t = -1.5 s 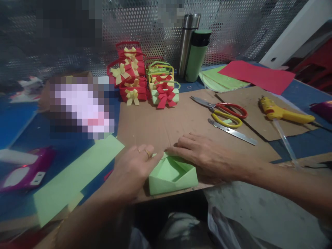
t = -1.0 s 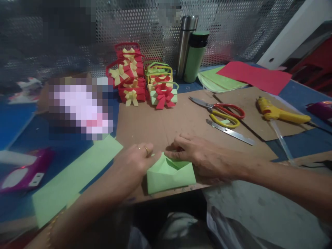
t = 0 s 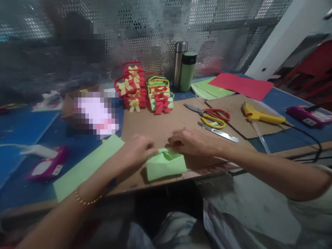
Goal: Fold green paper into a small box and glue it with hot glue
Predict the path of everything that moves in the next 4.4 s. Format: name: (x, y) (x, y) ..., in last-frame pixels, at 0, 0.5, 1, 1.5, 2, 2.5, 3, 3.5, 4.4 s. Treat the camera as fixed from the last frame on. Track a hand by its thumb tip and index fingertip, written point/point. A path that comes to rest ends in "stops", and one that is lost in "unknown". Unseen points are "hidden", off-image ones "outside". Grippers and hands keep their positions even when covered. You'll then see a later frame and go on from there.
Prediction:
folded green paper box: (166, 165) (167, 177) outside outside outside outside outside outside outside
left hand: (156, 151)/(150, 156) (163, 164)/(157, 164) outside outside outside/(198, 243) outside/(198, 237) outside/(199, 234) outside/(198, 219) outside/(182, 213)
right hand: (174, 148)/(175, 152) (176, 158)/(175, 158) outside/(218, 222) outside outside outside outside/(201, 248) outside outside

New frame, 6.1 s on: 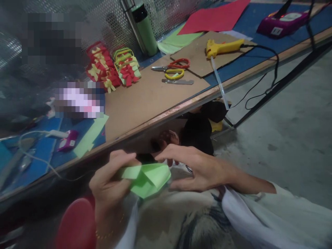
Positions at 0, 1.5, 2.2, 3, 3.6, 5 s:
folded green paper box: (148, 179) (143, 155) (152, 172) (150, 166) (150, 172) (149, 171)
left hand: (140, 167)/(134, 156) (135, 151)/(139, 151) (146, 163)/(153, 159) (147, 158)/(152, 160) (146, 163)/(153, 158) (151, 164)/(153, 163)
right hand: (168, 188)/(155, 164) (162, 136)/(154, 133) (159, 157)/(161, 163) (160, 174)/(152, 164) (163, 179)/(149, 169) (159, 182)/(147, 170)

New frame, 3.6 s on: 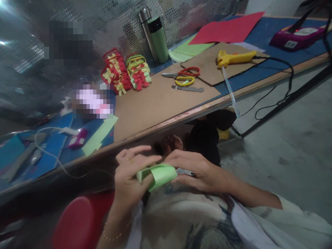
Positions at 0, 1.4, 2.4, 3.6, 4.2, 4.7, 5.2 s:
folded green paper box: (158, 176) (156, 175) (159, 170) (162, 176) (168, 179) (167, 181) (164, 175)
left hand: (154, 166)/(161, 162) (158, 167)/(161, 167) (161, 160)/(157, 165) (156, 172)/(154, 178) (160, 174)/(160, 179) (158, 174)/(158, 182) (156, 200)/(151, 175)
right hand: (172, 184)/(158, 172) (167, 187)/(155, 173) (162, 164)/(161, 160) (160, 176)/(170, 171) (165, 174)/(171, 173) (166, 170)/(171, 174) (168, 164)/(167, 168)

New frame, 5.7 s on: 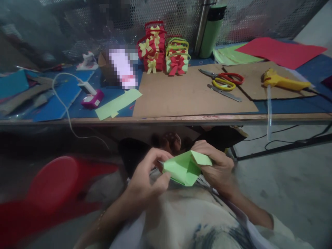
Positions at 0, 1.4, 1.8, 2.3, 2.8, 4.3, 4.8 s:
folded green paper box: (186, 167) (186, 172) (185, 173) (184, 174) (185, 174) (184, 171) (186, 155)
left hand: (166, 174)/(170, 164) (162, 168)/(164, 179) (165, 165)/(164, 179) (159, 167)/(161, 177) (160, 167)/(159, 180) (180, 154)/(180, 159) (186, 142)/(179, 150)
right hand: (191, 156)/(190, 160) (192, 162)/(192, 168) (190, 162)/(191, 168) (190, 163)/(189, 169) (188, 163)/(190, 171) (187, 165)/(182, 158) (191, 141)/(187, 135)

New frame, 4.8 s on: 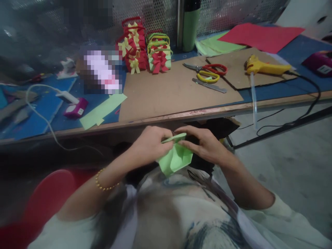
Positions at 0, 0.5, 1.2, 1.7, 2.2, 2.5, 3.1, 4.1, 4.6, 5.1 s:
folded green paper box: (175, 156) (171, 134) (174, 137) (174, 137) (173, 135) (169, 132) (168, 125) (171, 152) (172, 147) (172, 157)
left hand: (173, 142)/(168, 152) (163, 131)/(162, 125) (166, 140)/(172, 131) (166, 140)/(172, 132) (169, 140)/(171, 135) (162, 136)/(163, 130) (162, 128)/(164, 124) (166, 141)/(177, 132) (160, 143)/(157, 144) (164, 153)/(160, 154)
right hand: (180, 141)/(175, 135) (174, 145)/(171, 137) (180, 144)/(181, 150) (177, 145)/(178, 151) (175, 147)/(176, 152) (199, 136)/(194, 131) (183, 141)/(182, 140) (163, 148)/(166, 132) (168, 142)/(163, 127) (171, 155)/(176, 147)

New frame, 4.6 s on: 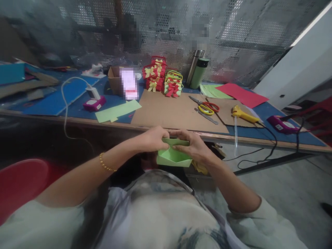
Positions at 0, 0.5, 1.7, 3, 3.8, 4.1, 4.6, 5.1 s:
folded green paper box: (174, 154) (174, 161) (175, 180) (177, 175) (177, 177) (178, 177) (177, 176) (178, 178)
left hand: (165, 148)/(163, 148) (168, 156)/(164, 156) (172, 170)/(167, 173) (172, 167)/(168, 170) (171, 166)/(174, 172) (174, 166)/(172, 173) (177, 164)/(175, 173) (176, 167)/(175, 167)
right hand: (172, 148)/(169, 136) (174, 158)/(177, 154) (176, 170)/(178, 171) (186, 169)/(183, 174) (187, 171)/(183, 175) (187, 170)/(186, 178) (182, 164)/(186, 169) (179, 168)/(173, 146)

